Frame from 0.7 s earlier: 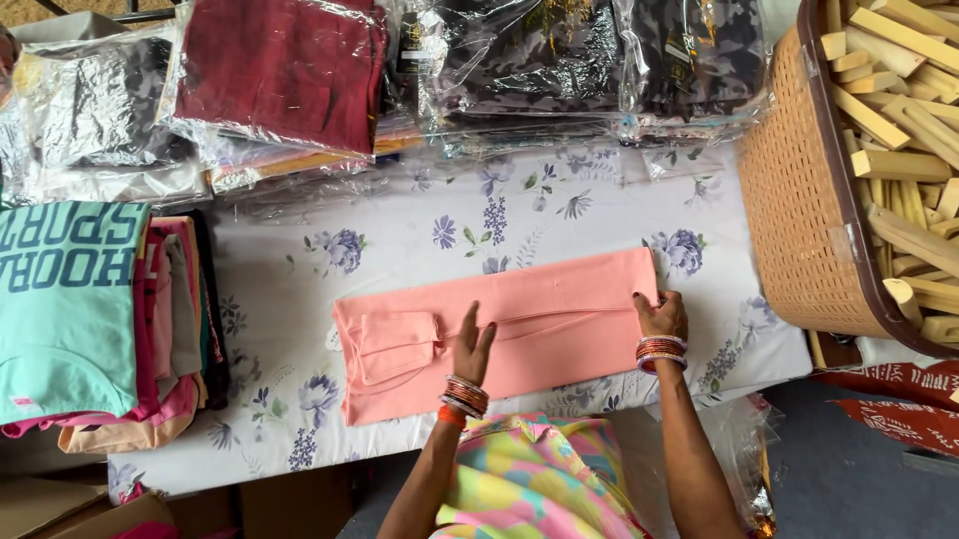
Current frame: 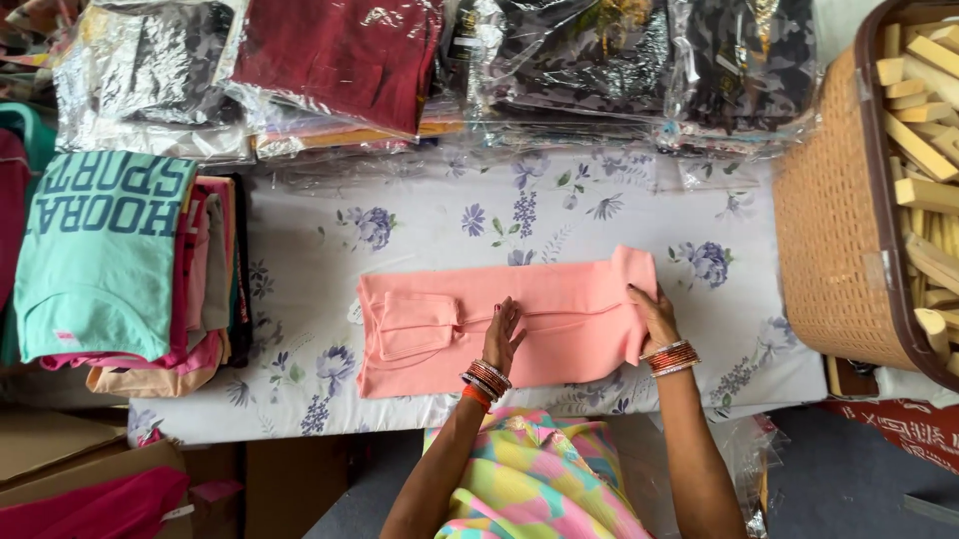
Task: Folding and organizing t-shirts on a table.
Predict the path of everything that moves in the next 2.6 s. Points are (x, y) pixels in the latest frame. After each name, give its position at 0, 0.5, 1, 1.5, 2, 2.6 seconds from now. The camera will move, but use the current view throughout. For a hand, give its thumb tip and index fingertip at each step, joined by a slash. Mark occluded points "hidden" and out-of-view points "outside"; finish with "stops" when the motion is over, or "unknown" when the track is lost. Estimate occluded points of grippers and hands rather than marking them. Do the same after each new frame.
salmon pink t-shirt: (506, 325) (453, 325) (438, 330) (419, 326) (423, 327) (431, 337)
left hand: (497, 309)/(509, 299) (344, 382)/(369, 360) (266, 400)/(300, 376) (312, 372)/(322, 357) (410, 351)/(395, 312) (385, 333)/(406, 340)
right hand: (629, 291)/(636, 274) (444, 313)/(457, 281) (390, 331)/(403, 295) (401, 345)/(400, 319) (471, 371)/(478, 331) (496, 319)/(519, 303)

